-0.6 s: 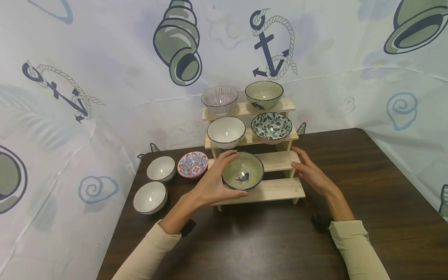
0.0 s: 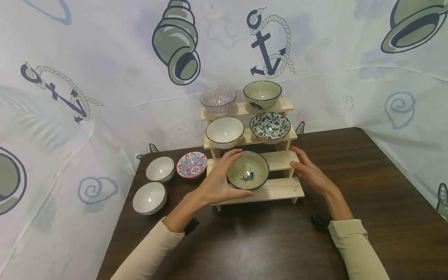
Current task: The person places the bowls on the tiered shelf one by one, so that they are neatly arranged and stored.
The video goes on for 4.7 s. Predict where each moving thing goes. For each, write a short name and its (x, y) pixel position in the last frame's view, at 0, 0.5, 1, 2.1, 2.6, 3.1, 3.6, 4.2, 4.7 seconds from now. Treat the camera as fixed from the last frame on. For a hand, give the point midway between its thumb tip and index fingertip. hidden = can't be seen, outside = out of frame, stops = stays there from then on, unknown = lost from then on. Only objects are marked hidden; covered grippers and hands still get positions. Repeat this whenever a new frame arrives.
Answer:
olive green bowl with dark fish motif: (248, 171) (254, 171) (258, 171) (264, 168) (268, 168) (270, 165) (271, 164) (274, 161) (273, 160)

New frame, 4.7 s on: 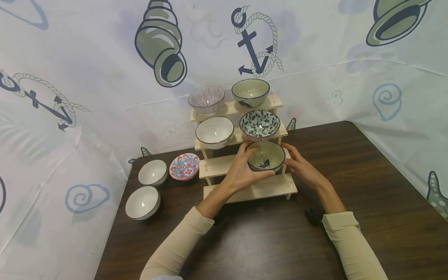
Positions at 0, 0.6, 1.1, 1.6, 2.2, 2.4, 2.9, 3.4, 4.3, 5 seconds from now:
left hand: (261, 160) (262, 161) (261, 161) (258, 161) (246, 162) (243, 164) (236, 168) (228, 170) (207, 166) (194, 162)

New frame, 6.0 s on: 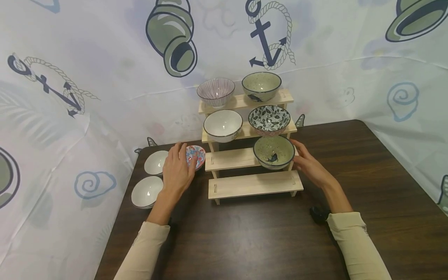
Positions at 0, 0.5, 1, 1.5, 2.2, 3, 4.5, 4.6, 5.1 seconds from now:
red and blue floral bowl: (190, 159) (190, 159) (191, 158) (190, 158) (190, 158) (183, 153) (189, 156) (190, 157) (194, 160)
left hand: (185, 151) (190, 155) (190, 155) (190, 155) (189, 159) (179, 154) (186, 157) (187, 157) (192, 160)

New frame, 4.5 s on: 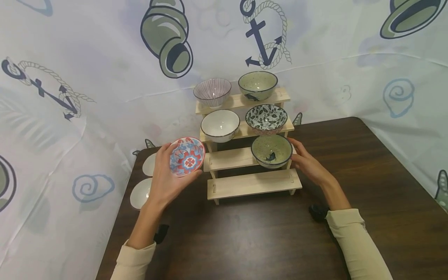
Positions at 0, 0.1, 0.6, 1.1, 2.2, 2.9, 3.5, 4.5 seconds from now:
red and blue floral bowl: (186, 157) (187, 158) (191, 160) (197, 162) (209, 165) (215, 164) (220, 162) (223, 161)
left hand: (184, 158) (184, 158) (189, 161) (195, 163) (207, 167) (213, 165) (218, 164) (220, 162)

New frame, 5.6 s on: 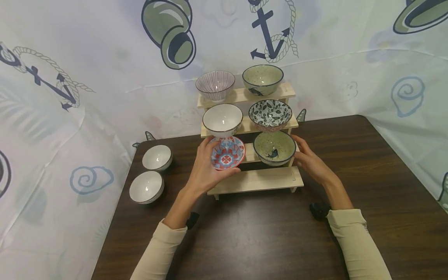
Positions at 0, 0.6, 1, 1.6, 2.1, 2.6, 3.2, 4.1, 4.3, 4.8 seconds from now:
left hand: (224, 157) (218, 156) (193, 153) (171, 161) (159, 169) (150, 178) (148, 180) (145, 184) (146, 182) (146, 176)

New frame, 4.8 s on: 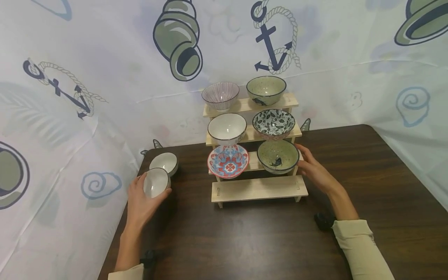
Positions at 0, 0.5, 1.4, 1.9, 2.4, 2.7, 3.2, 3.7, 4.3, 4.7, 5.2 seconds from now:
white bowl with dark rim: (154, 184) (159, 183) (173, 181) (178, 183) (182, 185) (185, 187) (192, 191) (198, 194) (205, 197) (210, 197) (217, 199)
left hand: (153, 181) (157, 180) (171, 180) (176, 182) (180, 184) (184, 187) (191, 191) (197, 194) (205, 198) (210, 200) (216, 202)

